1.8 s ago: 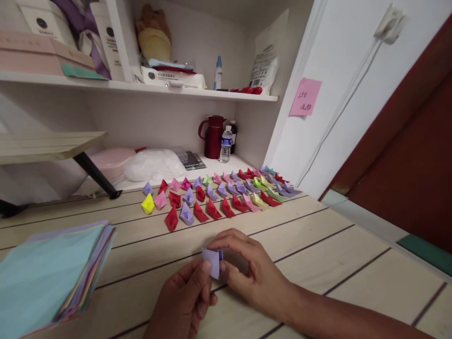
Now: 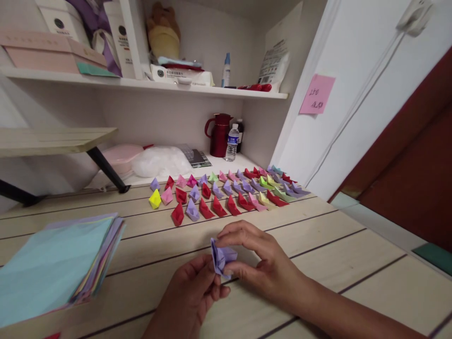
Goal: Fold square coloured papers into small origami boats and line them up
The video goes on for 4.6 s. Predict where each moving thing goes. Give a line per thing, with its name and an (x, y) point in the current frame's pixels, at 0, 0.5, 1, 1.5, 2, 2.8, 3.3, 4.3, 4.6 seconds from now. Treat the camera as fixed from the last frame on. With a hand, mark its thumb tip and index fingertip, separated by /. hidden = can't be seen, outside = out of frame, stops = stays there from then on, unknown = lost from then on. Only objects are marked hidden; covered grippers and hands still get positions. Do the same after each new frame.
lavender folded origami paper: (221, 257) (224, 261) (222, 261) (223, 261) (223, 275) (220, 278) (220, 281) (227, 254) (230, 264)
left hand: (224, 265)/(222, 266) (224, 264)/(223, 269) (224, 261)/(223, 261) (223, 263)/(223, 263) (217, 257)/(220, 263) (223, 271)/(224, 271) (217, 278)/(216, 271) (220, 277)/(215, 240) (219, 279)/(220, 243)
right hand: (223, 270)/(217, 248) (224, 271)/(220, 258) (223, 267)/(221, 264) (227, 263)/(225, 271) (227, 272)/(227, 285) (226, 281)/(226, 298) (219, 285)/(215, 295) (225, 249)/(228, 252) (226, 255)/(229, 259)

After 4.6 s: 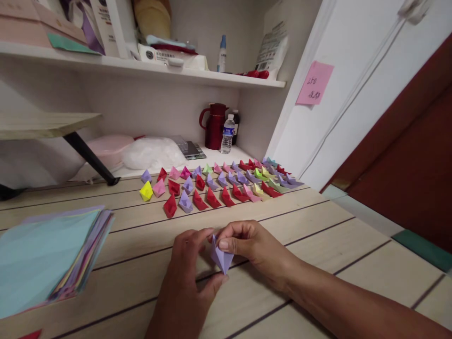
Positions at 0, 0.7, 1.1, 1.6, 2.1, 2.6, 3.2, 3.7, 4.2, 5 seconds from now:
lavender folded origami paper: (222, 254) (227, 252) (230, 258) (225, 255) (226, 258) (220, 266) (220, 265) (220, 266) (223, 258) (223, 267)
left hand: (211, 270)/(212, 234) (216, 259)/(237, 261) (215, 256)/(230, 257) (207, 254)/(218, 245) (208, 257)/(217, 249) (201, 274)/(218, 261) (209, 272)/(214, 272) (207, 275)/(211, 278) (209, 270)/(220, 274) (201, 267)/(211, 276)
right hand: (218, 245)/(221, 249) (220, 240)/(224, 250) (218, 238)/(221, 250) (219, 239)/(221, 247) (217, 239)/(219, 247) (210, 251)/(213, 260) (214, 256)/(212, 259) (217, 259)/(216, 264) (217, 254)/(218, 257) (215, 257)/(219, 268)

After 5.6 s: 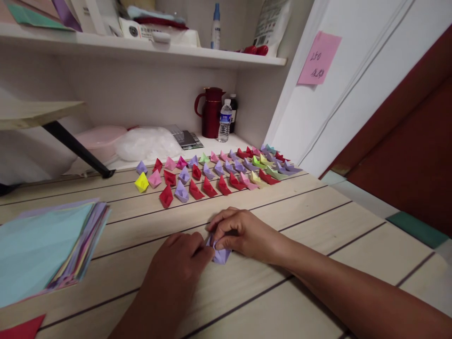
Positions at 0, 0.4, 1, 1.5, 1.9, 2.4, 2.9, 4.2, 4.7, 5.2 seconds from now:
lavender folded origami paper: (219, 250) (214, 248) (218, 245) (222, 215) (211, 234) (212, 246) (218, 244) (214, 251) (212, 253) (217, 255)
left hand: (200, 254)/(211, 258) (204, 257)/(207, 261) (198, 254)/(214, 256) (188, 235)/(182, 214) (199, 242)/(198, 225) (196, 257)/(208, 241) (203, 252)/(210, 258) (206, 264)/(199, 274) (203, 264)/(196, 273) (198, 264)/(209, 249)
right hand: (213, 247)/(211, 249) (222, 249)/(208, 225) (213, 245)/(212, 245) (220, 219)/(216, 218) (208, 240)/(202, 235) (206, 241)/(209, 241) (209, 241)/(210, 244) (217, 264)/(204, 248) (224, 257)/(203, 250) (220, 255)/(205, 239)

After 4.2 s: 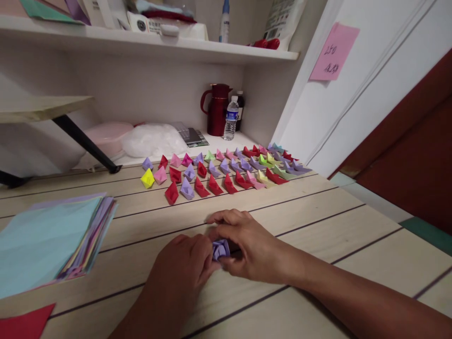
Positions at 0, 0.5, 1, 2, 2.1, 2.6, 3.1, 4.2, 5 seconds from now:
lavender folded origami paper: (220, 250) (218, 251) (223, 253) (223, 231) (220, 230) (211, 235) (195, 229) (212, 226) (203, 236)
left hand: (211, 261)/(204, 271) (208, 262)/(202, 270) (203, 261)/(214, 247) (202, 239)/(203, 225) (205, 241)/(206, 227) (207, 240)/(206, 231) (201, 231)/(195, 233) (203, 229)/(207, 239) (204, 234)/(202, 244)
right hand: (223, 263)/(209, 246) (230, 256)/(208, 247) (226, 254)/(211, 236) (217, 228)/(214, 229) (216, 227)/(213, 227) (219, 215)/(213, 237) (202, 253)/(209, 225) (218, 226)/(217, 222) (207, 249)/(204, 228)

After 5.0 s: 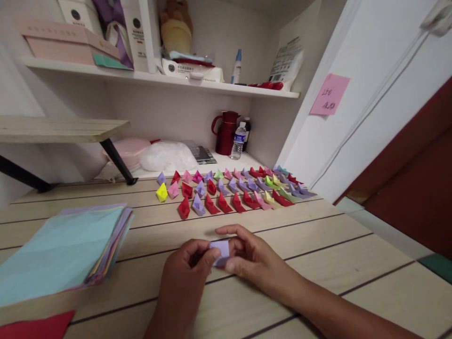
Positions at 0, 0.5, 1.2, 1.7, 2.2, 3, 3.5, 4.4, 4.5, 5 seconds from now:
lavender folded origami paper: (220, 251) (225, 246) (229, 254) (221, 251) (222, 253) (225, 250) (228, 249) (227, 245) (226, 246) (223, 245)
left hand: (220, 249)/(217, 260) (221, 249)/(221, 267) (210, 250)/(211, 248) (218, 263)/(221, 269) (210, 265)/(217, 265) (231, 255)/(229, 272) (233, 258)/(231, 265) (224, 250)/(219, 280) (225, 251)/(218, 279) (224, 250)/(214, 272)
right hand: (226, 263)/(220, 243) (225, 256)/(233, 284) (232, 260)/(222, 231) (235, 251)/(233, 253) (225, 254)/(225, 252) (229, 248)/(222, 225) (231, 258)/(221, 241) (240, 260)/(217, 237) (239, 259)/(218, 234) (236, 253)/(220, 230)

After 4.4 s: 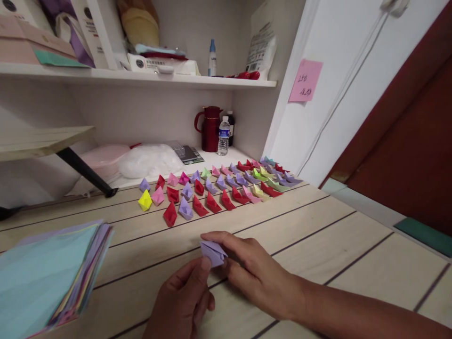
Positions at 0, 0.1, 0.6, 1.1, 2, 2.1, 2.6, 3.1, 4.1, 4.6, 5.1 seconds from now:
lavender folded origami paper: (213, 252) (213, 253) (209, 252) (209, 252) (210, 253) (211, 255) (217, 260) (219, 262) (218, 261) (218, 262) (217, 268)
left hand: (210, 259)/(208, 292) (210, 259)/(206, 291) (210, 259)/(202, 284) (211, 258)/(204, 284) (211, 257)/(200, 289) (212, 259)/(200, 291) (214, 259)/(205, 294) (209, 257)/(214, 282) (212, 254)/(223, 256) (211, 255)/(223, 258) (208, 254)/(221, 260)
right hand: (228, 266)/(202, 245) (227, 265)/(203, 242) (224, 259)/(205, 237) (226, 266)/(203, 237) (225, 273)/(202, 237) (227, 273)/(201, 242) (232, 265)/(202, 245) (224, 257)/(213, 253) (219, 269)/(224, 255) (232, 269)/(219, 252) (231, 268)/(212, 265)

